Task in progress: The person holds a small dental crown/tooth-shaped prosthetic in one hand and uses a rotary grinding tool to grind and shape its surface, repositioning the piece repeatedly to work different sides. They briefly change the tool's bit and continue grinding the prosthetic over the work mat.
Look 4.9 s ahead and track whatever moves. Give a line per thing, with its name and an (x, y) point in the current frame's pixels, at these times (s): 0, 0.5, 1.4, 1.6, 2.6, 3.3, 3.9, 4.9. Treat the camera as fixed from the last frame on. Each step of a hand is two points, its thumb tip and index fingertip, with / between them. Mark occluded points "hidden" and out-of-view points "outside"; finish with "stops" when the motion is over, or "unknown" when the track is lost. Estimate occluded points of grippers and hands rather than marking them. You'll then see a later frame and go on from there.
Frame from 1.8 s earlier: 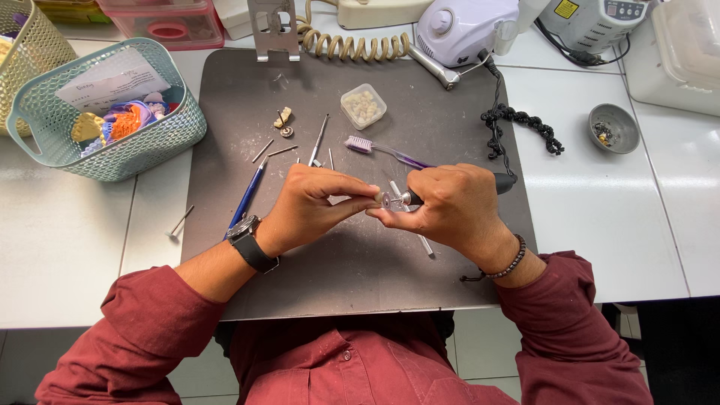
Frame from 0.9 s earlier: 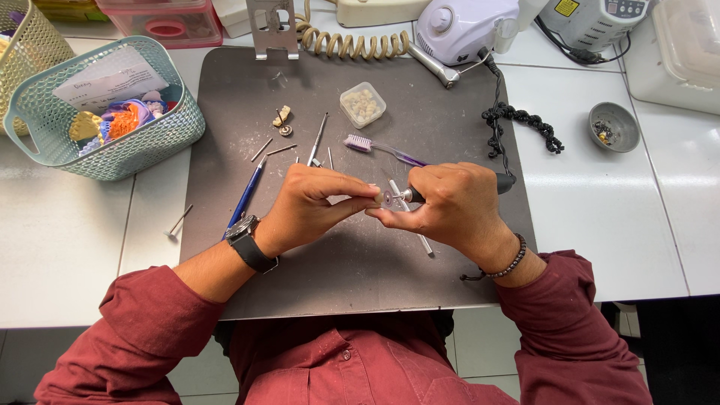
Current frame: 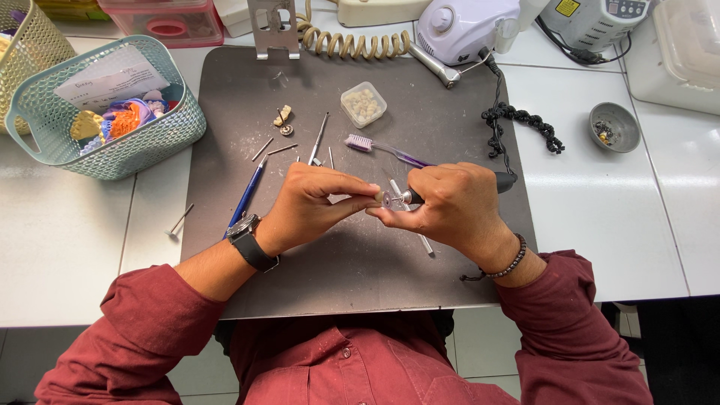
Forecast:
small tooth-shaped dental crown: (380, 197) (379, 197) (371, 185) (370, 190) (380, 180) (379, 181) (376, 184) (382, 202)
left hand: (370, 202)/(375, 190) (370, 203)/(376, 192) (370, 194)/(366, 184) (372, 200)/(363, 189) (371, 189)/(377, 173) (372, 192)/(378, 177) (371, 195)/(376, 176) (372, 213)/(381, 197)
right hand: (371, 216)/(436, 207) (370, 214)/(434, 206) (380, 206)/(383, 186) (377, 207)/(379, 185) (385, 191)/(385, 172) (384, 194)/(388, 176) (386, 197)/(385, 179) (373, 223)/(436, 205)

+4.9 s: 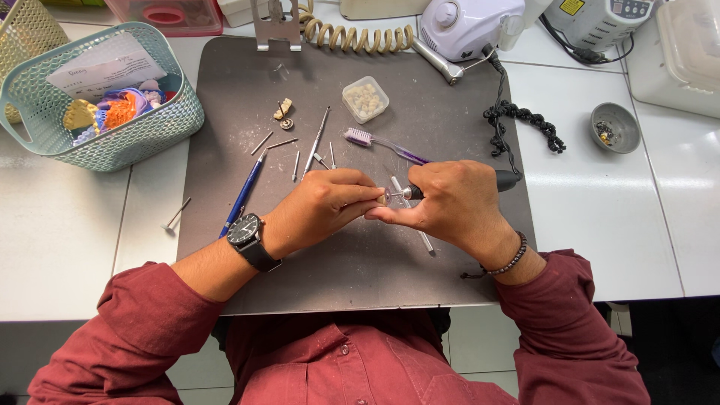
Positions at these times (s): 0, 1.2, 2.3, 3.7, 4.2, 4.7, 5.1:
small tooth-shaped dental crown: (381, 199) (380, 198) (381, 198) (382, 191) (384, 190) (387, 196) (389, 215)
black rotary grinding handpiece: (417, 192) (414, 194) (414, 195) (434, 198) (437, 212) (440, 222) (424, 202)
left hand: (371, 210)/(381, 194) (371, 208)/(381, 191) (372, 210)/(380, 192) (375, 202)/(378, 187) (378, 202)/(385, 183) (379, 205)/(397, 195) (379, 222)/(392, 212)
right hand: (372, 220)/(436, 203) (370, 223)/(431, 205) (370, 222)/(430, 207) (394, 199)/(402, 187) (395, 198)/(393, 182) (395, 206)/(391, 192) (374, 236)/(434, 203)

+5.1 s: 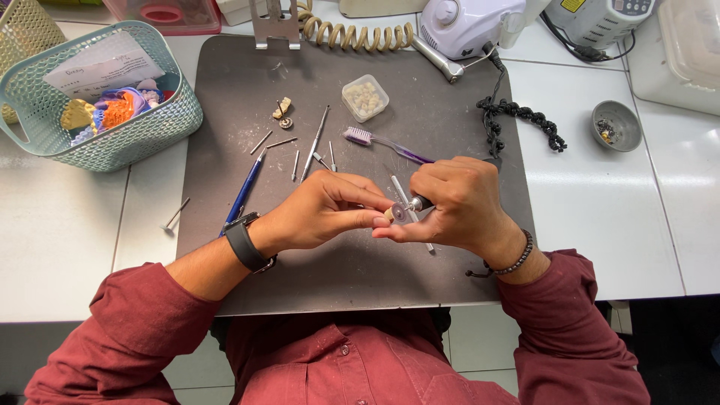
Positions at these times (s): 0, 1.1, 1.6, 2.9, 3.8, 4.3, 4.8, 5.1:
small tooth-shaped dental crown: (389, 214) (385, 219) stops
black rotary grinding handpiece: (424, 201) (422, 206) (422, 207) (418, 214) stops
right hand: (375, 236)/(435, 202) (372, 241)/(444, 214) (372, 241)/(443, 213) (368, 247)/(439, 216) stops

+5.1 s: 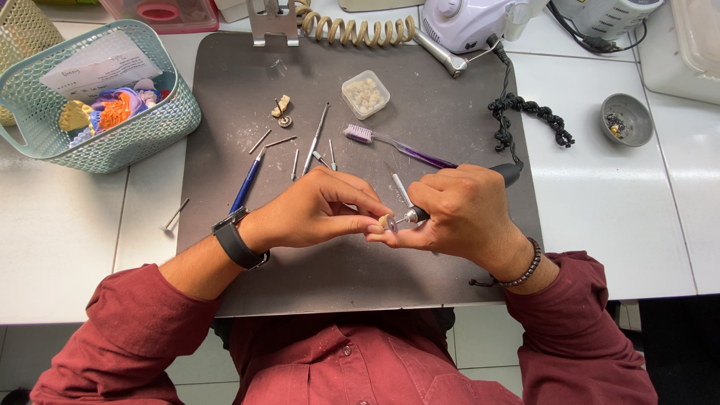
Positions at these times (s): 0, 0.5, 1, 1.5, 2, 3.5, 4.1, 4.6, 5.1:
small tooth-shaped dental crown: (384, 220) (385, 216) (388, 206) (389, 197) (387, 188) (383, 185) (382, 186) (387, 199) (385, 199)
black rotary grinding handpiece: (421, 214) (422, 214) (447, 227) (433, 198) (434, 210) (436, 206) (435, 207) (428, 196) (426, 197)
left hand: (373, 229)/(388, 215) (374, 225)/(386, 213) (375, 211)/(398, 204) (376, 208)/(393, 192) (378, 186)/(392, 177) (368, 185)/(379, 175) (371, 199)/(378, 178) (375, 207)/(383, 192) (375, 208)/(386, 193)
right hand: (369, 243)/(441, 217) (370, 238)/(441, 216) (391, 214)/(400, 199) (388, 211)/(414, 187) (384, 203)/(396, 193) (389, 195)/(394, 181) (388, 196)/(388, 180) (373, 223)/(448, 204) (374, 225)/(442, 208)

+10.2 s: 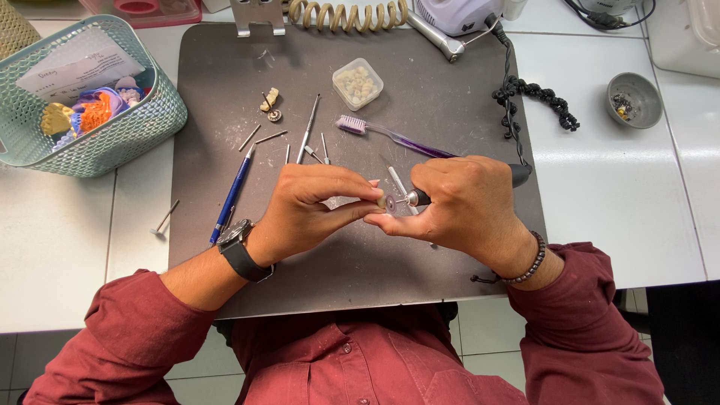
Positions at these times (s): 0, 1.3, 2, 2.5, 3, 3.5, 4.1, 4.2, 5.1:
black rotary grinding handpiece: (423, 197) (423, 197) (421, 200) (421, 199) (448, 195) (440, 151) (427, 192) stops
right hand: (369, 223)/(440, 208) (371, 225)/(440, 207) (371, 227)/(438, 210) (371, 224)/(439, 207) (408, 204)/(441, 194) (407, 159)/(416, 140) (373, 222)/(445, 205) (372, 223)/(438, 205) (371, 224)/(433, 206)

